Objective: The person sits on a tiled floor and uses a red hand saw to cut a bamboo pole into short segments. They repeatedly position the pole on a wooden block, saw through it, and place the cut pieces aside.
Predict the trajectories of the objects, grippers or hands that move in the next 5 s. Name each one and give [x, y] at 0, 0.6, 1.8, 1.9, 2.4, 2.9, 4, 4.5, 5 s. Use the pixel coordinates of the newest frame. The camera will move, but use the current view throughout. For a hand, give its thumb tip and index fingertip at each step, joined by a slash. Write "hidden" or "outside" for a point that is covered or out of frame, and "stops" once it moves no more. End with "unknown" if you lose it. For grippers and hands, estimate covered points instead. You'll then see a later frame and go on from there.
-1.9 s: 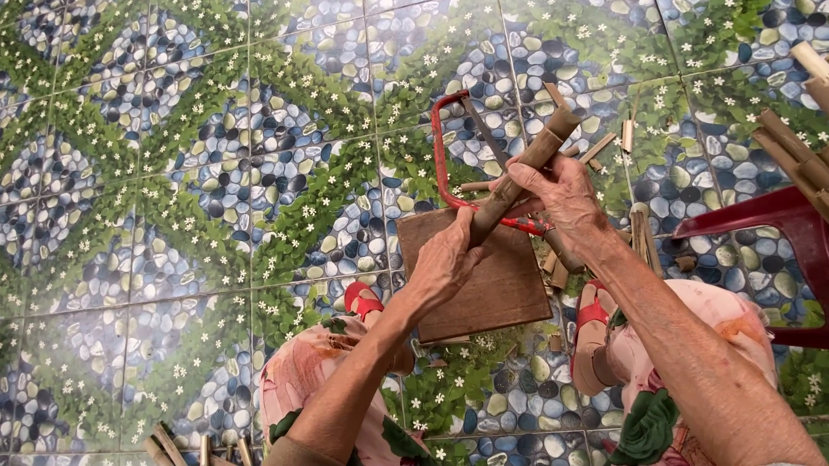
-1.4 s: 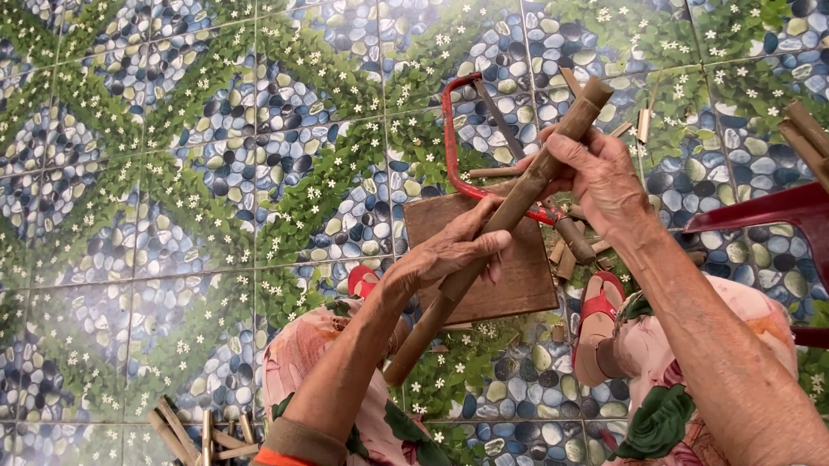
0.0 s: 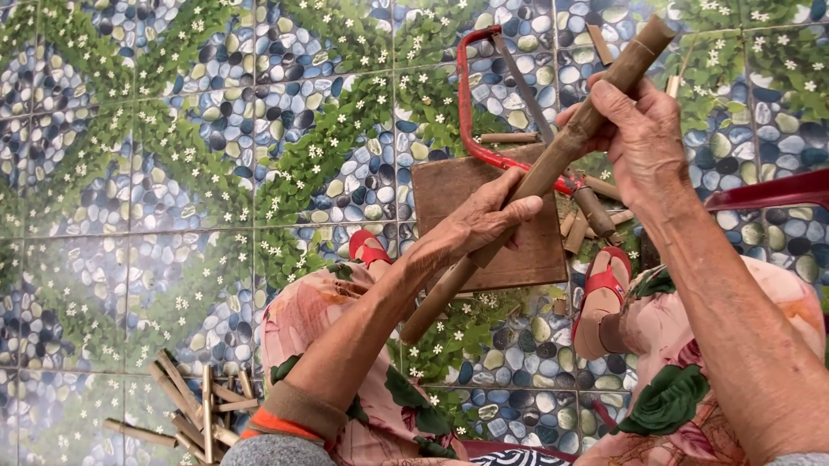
split bamboo strips: [538, 181] [538, 166] [501, 137] [505, 138] [511, 141] [514, 142] [513, 131] [520, 140] [532, 135]
left hand: [540, 204]/[537, 197] [531, 195]/[530, 192] [482, 158]/[489, 139] [484, 158]/[500, 128] [504, 157]/[499, 132] [499, 155]/[507, 132] [489, 160]/[511, 137] [509, 160]/[531, 120] [498, 167]/[524, 132]
right hand: [592, 86]/[591, 84] [592, 86]/[589, 80] [567, 109]/[551, 92] [548, 127]/[528, 113] [529, 132]/[516, 125] [534, 129]/[523, 122] [537, 105]/[536, 101] [540, 122]/[539, 114] [545, 124]/[546, 115]

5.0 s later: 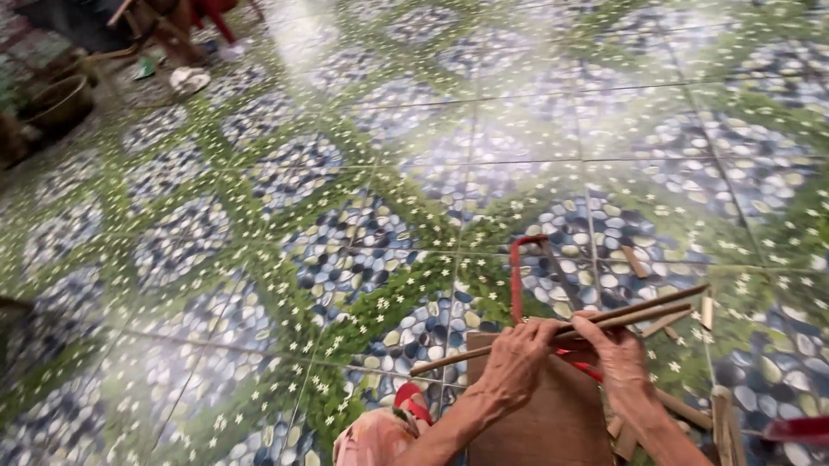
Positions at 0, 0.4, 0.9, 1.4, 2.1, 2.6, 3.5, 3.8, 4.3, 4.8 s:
split bamboo strips: [565, 329] [557, 332] [567, 328] [566, 329] [559, 327] [577, 337] [559, 322] [557, 315] [558, 306] [562, 304]
left hand: [536, 350]/[558, 325] [559, 346]/[550, 330] [551, 345]/[555, 328] [551, 349]/[555, 325] [549, 348]/[543, 339] [567, 352]/[565, 363] [538, 347]/[538, 326] [529, 337]/[529, 315] [521, 326]/[528, 308] [523, 323]/[526, 309]
right hand: [575, 322]/[576, 315] [571, 318]/[568, 317] [584, 314]/[582, 314] [584, 311]/[583, 312] [590, 300]/[586, 304] [627, 297]/[592, 288] [630, 292]/[607, 279] [623, 293]/[602, 273] [609, 300]/[593, 274] [610, 304]/[594, 276]

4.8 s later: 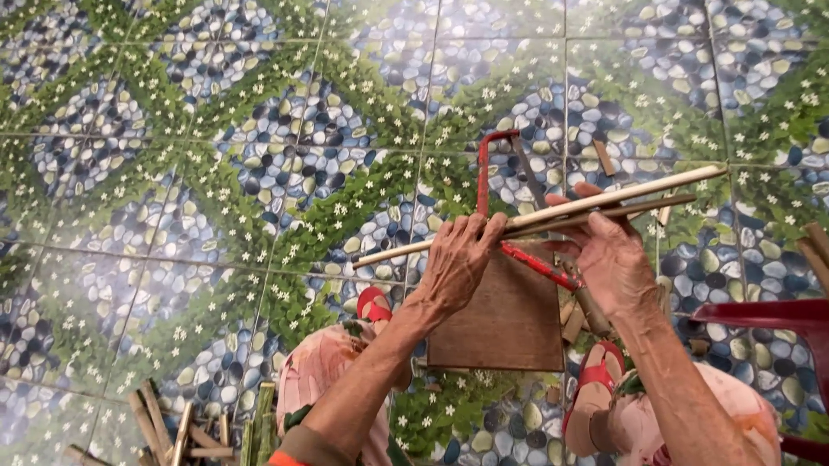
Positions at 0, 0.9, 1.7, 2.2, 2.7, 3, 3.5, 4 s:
split bamboo strips: [539, 217] [534, 220] [520, 245] [528, 240] [528, 246] [525, 247] [534, 251] [544, 251]
left hand: [493, 238]/[498, 223] [486, 233]/[491, 221] [518, 281]/[505, 253] [518, 270]/[512, 253] [519, 266]/[519, 258] [521, 266]/[522, 258] [529, 274]/[522, 265] [537, 272]/[528, 279]
right hand: [594, 218]/[578, 185] [586, 218]/[570, 193] [556, 223]/[569, 214] [565, 215]/[568, 214] [569, 215]/[573, 221] [575, 213]/[583, 209] [583, 209]/[580, 204] [581, 204]/[582, 203]

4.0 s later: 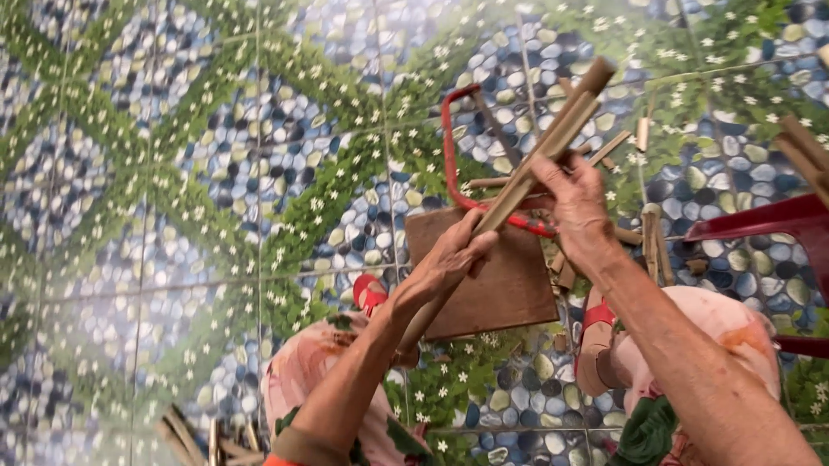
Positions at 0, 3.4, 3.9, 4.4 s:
split bamboo strips: [503, 210] [593, 159] [551, 219] [547, 233]
left hand: [499, 234]/[494, 242] [477, 319]/[494, 319] unknown
right hand: [528, 153]/[534, 152] [569, 147]/[565, 143] [551, 164]/[545, 159] [549, 172]/[539, 179]

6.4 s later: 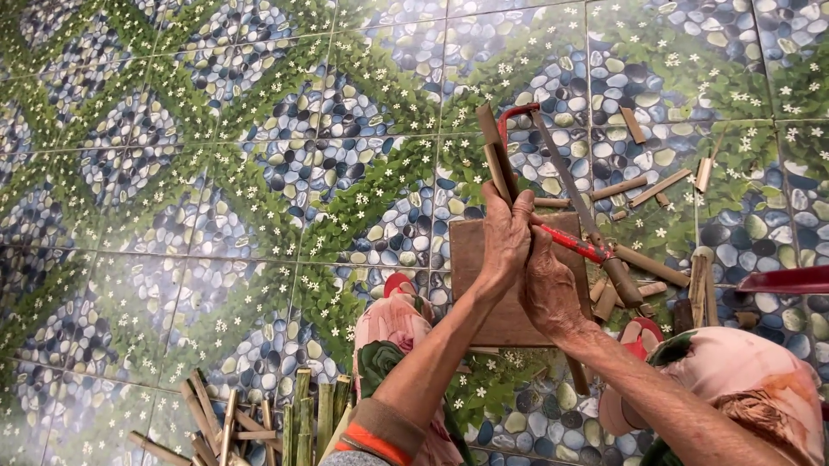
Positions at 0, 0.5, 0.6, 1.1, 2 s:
split bamboo strips: [530, 246] [531, 245] [531, 246] [533, 246] [519, 233]
left hand: [524, 189]/[514, 185] [525, 188]/[519, 175] [526, 188]/[519, 175] [532, 191]/[522, 178] [499, 182]/[496, 191]
right hand: [522, 268]/[524, 228] [519, 253]/[523, 220] [519, 253]/[522, 220] [518, 261]/[523, 223] [576, 200]/[556, 182]

